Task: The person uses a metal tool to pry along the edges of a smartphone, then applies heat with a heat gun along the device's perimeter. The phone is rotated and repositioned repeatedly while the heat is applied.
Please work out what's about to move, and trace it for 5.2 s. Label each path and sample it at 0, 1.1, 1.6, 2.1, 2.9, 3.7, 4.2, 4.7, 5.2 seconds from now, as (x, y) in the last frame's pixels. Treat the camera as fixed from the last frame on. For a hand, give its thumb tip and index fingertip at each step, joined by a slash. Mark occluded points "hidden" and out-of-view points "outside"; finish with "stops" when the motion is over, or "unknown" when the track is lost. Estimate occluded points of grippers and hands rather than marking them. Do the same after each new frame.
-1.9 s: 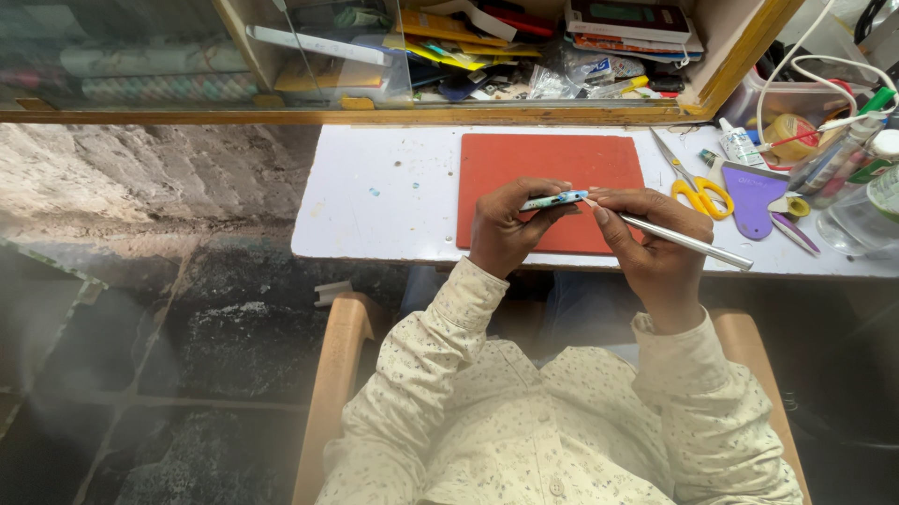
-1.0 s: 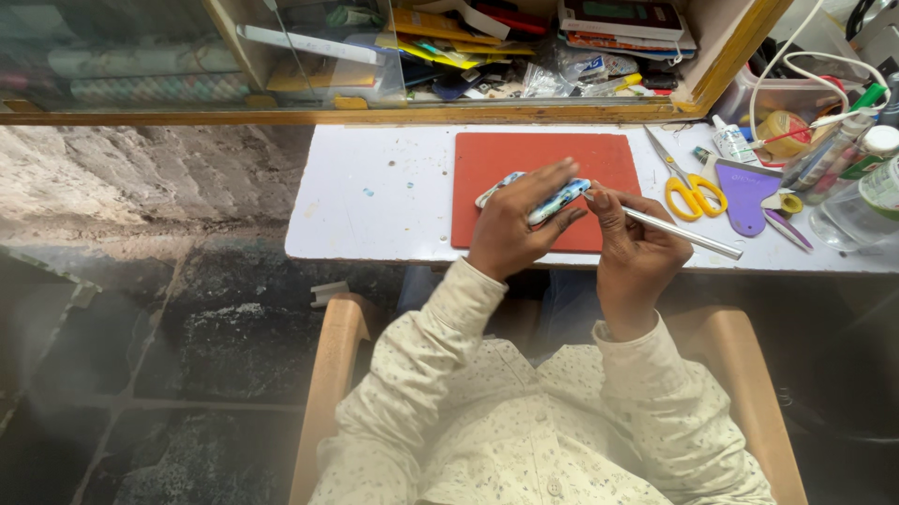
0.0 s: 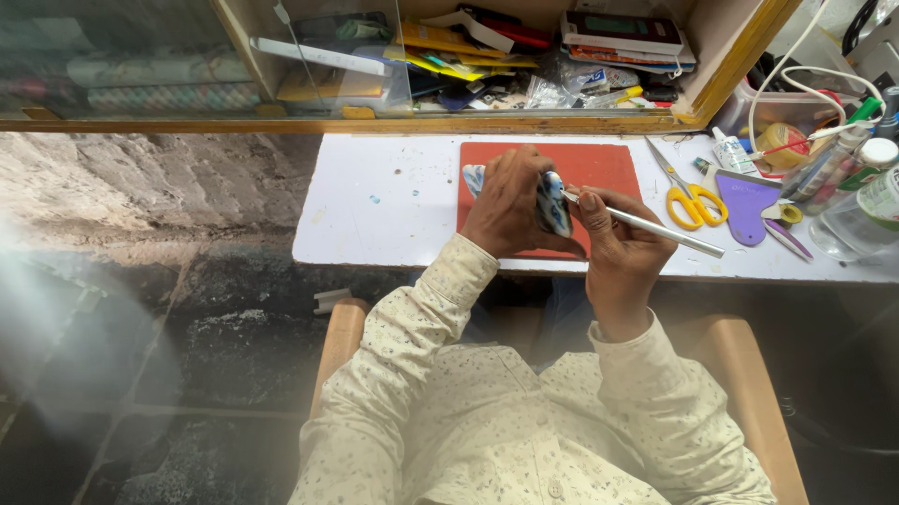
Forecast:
smartphone with blue patterned skin: (553, 202) (549, 192) (551, 196) (563, 197) (568, 185) (543, 189) (535, 193) (546, 200) (539, 205)
silver metal craft knife: (645, 224) (646, 236) (636, 247) (633, 252) (646, 258) (640, 256) (655, 240) (669, 231) (660, 241)
left hand: (579, 254)/(551, 168) (562, 207)/(556, 184) (563, 212)/(560, 190) (561, 211)/(566, 171) (569, 201)/(568, 134) (582, 194)/(533, 136) (566, 227)/(526, 151) (559, 212)/(524, 187) (551, 217)/(515, 194)
right hand: (588, 201)/(587, 191) (576, 214)/(583, 195) (573, 217)/(577, 200) (572, 217)/(577, 204) (587, 219)/(594, 209) (582, 226)/(588, 220) (590, 211)/(595, 206) (607, 209)/(608, 200) (588, 221)/(589, 209)

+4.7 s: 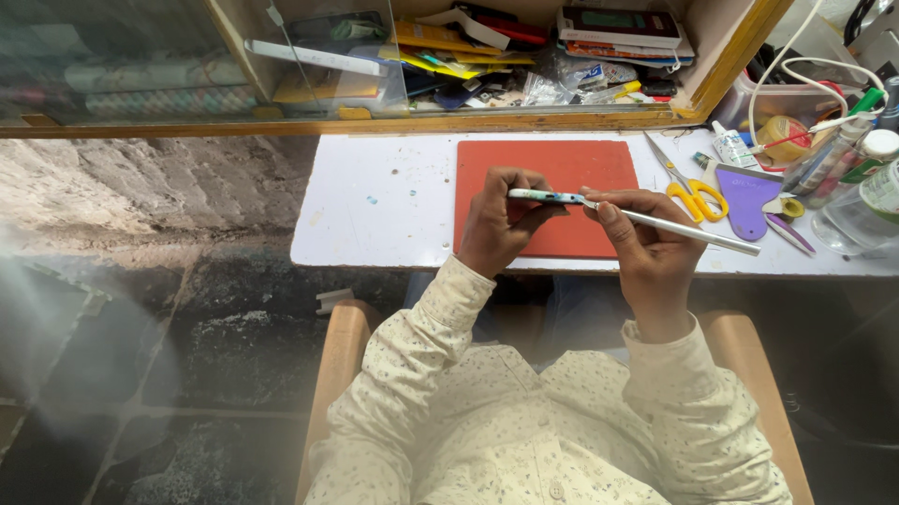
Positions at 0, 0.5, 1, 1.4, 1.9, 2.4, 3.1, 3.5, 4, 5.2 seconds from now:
smartphone with blue patterned skin: (545, 198) (538, 203) (545, 209) (562, 214) (561, 217) (556, 207) (562, 210) (565, 211) (560, 197) (561, 188)
silver metal craft knife: (669, 227) (659, 238) (654, 250) (663, 240) (663, 236) (656, 241) (656, 234) (653, 231) (635, 249) (651, 228)
left hand: (558, 210)/(523, 185) (550, 215)/(513, 192) (557, 218)/(537, 198) (571, 217)/(568, 198) (573, 243)/(584, 173) (597, 252)/(553, 173) (600, 250)/(559, 175) (600, 267)/(563, 181) (584, 226)/(561, 180) (571, 204)/(575, 175)
right hand: (606, 206)/(607, 197) (587, 218)/(588, 206) (584, 221)/(588, 210) (596, 211)/(606, 199) (596, 206)/(606, 204) (592, 222)/(596, 204) (584, 215)/(589, 200) (584, 216)/(587, 200) (576, 217)/(591, 203) (615, 177)/(615, 157)

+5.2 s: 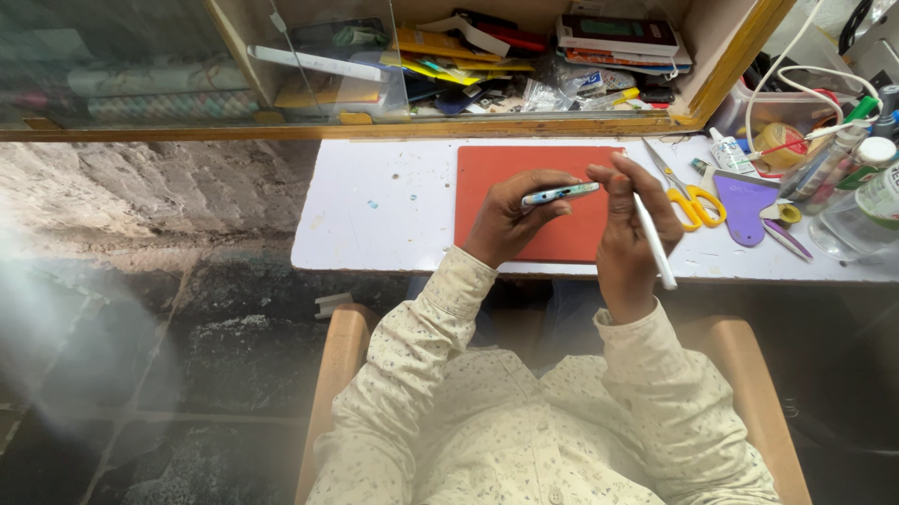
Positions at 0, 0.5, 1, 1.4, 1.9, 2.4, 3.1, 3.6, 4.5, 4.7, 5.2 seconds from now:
smartphone with blue patterned skin: (560, 194) (550, 197) (540, 199) (546, 200) (545, 204) (542, 205) stops
silver metal craft knife: (650, 233) (615, 234) (615, 235) (620, 237) (611, 235) (608, 238) (607, 240) (606, 239) (605, 240) (605, 242) (640, 251)
left hand: (570, 210)/(574, 180) (520, 179)/(537, 191) (502, 176)/(529, 181) (546, 207)/(530, 186) (524, 191)/(524, 189) (524, 184)/(510, 185) (508, 195)/(509, 193) (505, 197)/(512, 193) (497, 195)/(499, 184) (509, 212)/(519, 177) (529, 214)/(536, 188)
right hand: (614, 183)/(614, 163) (571, 194)/(580, 178) (572, 193)/(579, 178) (570, 210)/(588, 177) (560, 211)/(575, 183) (558, 213)/(572, 187) (557, 214)/(572, 186) (556, 215)/(570, 185) (553, 217)/(569, 187) (554, 216)/(570, 187) (607, 203)/(611, 183)

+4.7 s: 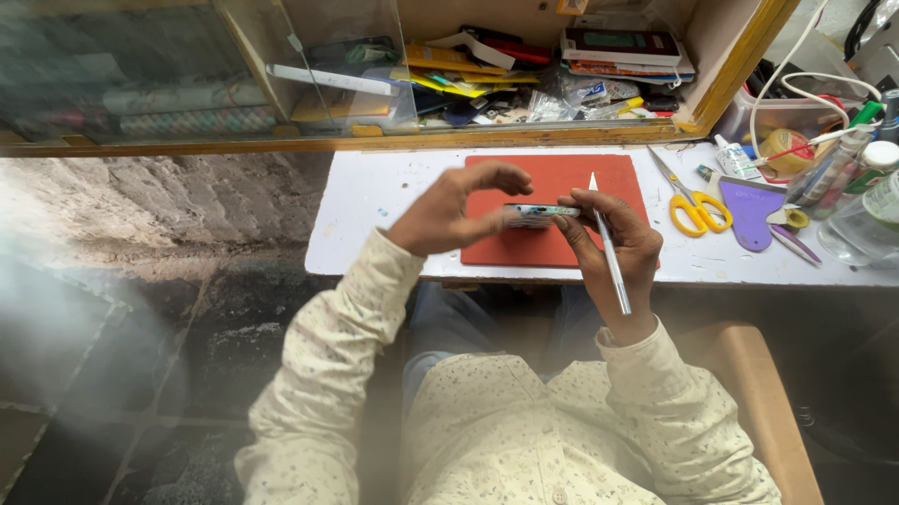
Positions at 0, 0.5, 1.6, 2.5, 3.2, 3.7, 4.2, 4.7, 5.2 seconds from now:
smartphone with blue patterned skin: (542, 213) (543, 212) (567, 220) (569, 220) (568, 222) (569, 220) (568, 221) (567, 219) (567, 227)
silver metal craft knife: (610, 247) (645, 256) (662, 254) (655, 239) (649, 217) (675, 234) (667, 232) (657, 225) (668, 254)
left hand: (514, 218)/(524, 184) (535, 220)/(541, 195) (564, 232)/(569, 207) (568, 232)/(573, 205) (571, 233)/(575, 206) (570, 232)/(572, 206) (570, 233)/(572, 208) (565, 229)/(570, 205) (563, 239)/(570, 211)
right hand: (560, 222)/(575, 194) (611, 209)/(615, 189) (594, 240)/(595, 224) (583, 222)/(597, 218) (585, 227)/(604, 215) (601, 231)/(615, 213) (598, 231)/(608, 216) (586, 227)/(606, 214) (602, 241)/(609, 223)

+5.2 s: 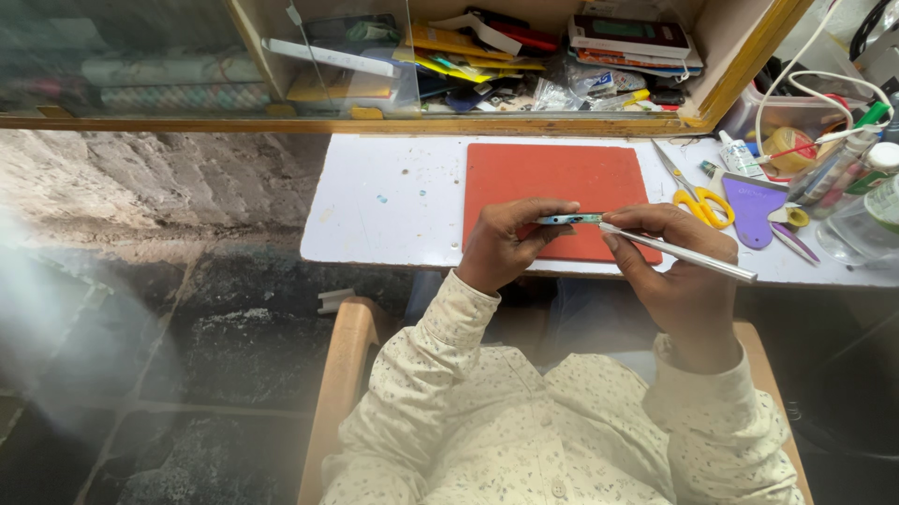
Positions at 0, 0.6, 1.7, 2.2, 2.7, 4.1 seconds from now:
silver metal craft knife: (673, 250) (649, 243) (695, 237) (698, 237) (682, 230) (666, 252)
right hand: (607, 235)/(615, 217) (599, 232)/(603, 220) (630, 228)/(630, 215) (625, 225)/(637, 211) (608, 225)/(619, 209) (597, 229)/(612, 216)

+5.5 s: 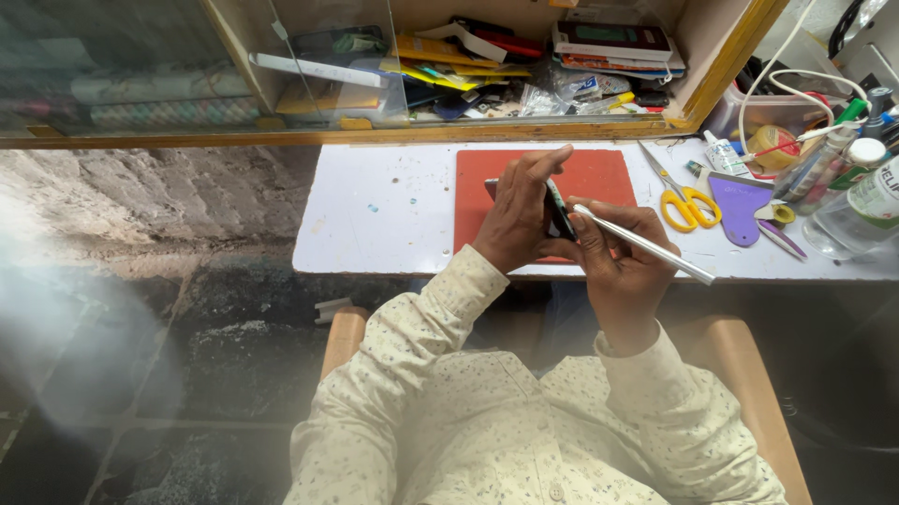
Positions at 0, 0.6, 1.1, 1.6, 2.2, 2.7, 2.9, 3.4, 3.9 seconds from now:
silver metal craft knife: (641, 244) (630, 260) (629, 264) (644, 262) (647, 251) (663, 217) (669, 211) (677, 223) (666, 240)
left hand: (585, 260)/(564, 153) (562, 223)/(565, 196) (560, 234)/(580, 169) (591, 245)/(550, 158) (573, 219)/(535, 191) (577, 224)/(537, 194) (574, 223)/(535, 193) (569, 223)/(529, 194) (561, 224)/(519, 200)
right hand: (579, 222)/(594, 214) (574, 230)/(592, 222) (569, 237)/(586, 227) (586, 231)/(603, 222) (587, 217)/(608, 217) (590, 197)/(613, 222) (590, 204)/(611, 205) (598, 207)/(615, 209) (598, 231)/(606, 214)

